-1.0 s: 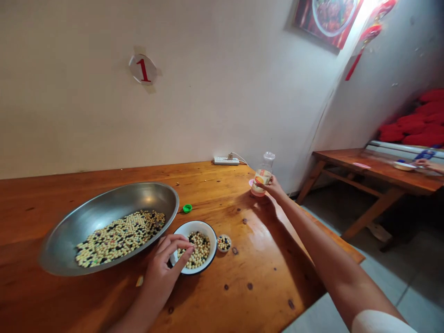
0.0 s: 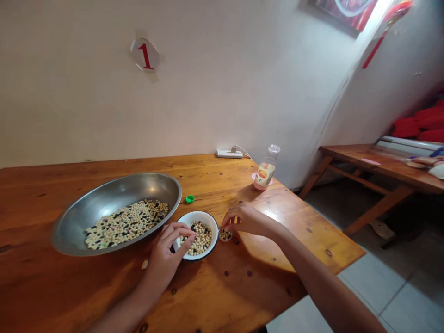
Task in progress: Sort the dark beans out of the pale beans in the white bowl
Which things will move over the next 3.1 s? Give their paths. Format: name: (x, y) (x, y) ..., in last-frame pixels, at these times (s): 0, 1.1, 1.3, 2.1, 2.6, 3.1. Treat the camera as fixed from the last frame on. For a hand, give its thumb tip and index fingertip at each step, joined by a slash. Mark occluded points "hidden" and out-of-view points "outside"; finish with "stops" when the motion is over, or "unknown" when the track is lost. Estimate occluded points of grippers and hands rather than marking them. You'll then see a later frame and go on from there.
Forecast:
right hand: (228, 228)/(223, 229) (223, 238)/(221, 231) (217, 221)/(217, 218) (202, 224)/(202, 222) (206, 230)/(205, 228) (207, 237)/(208, 235)

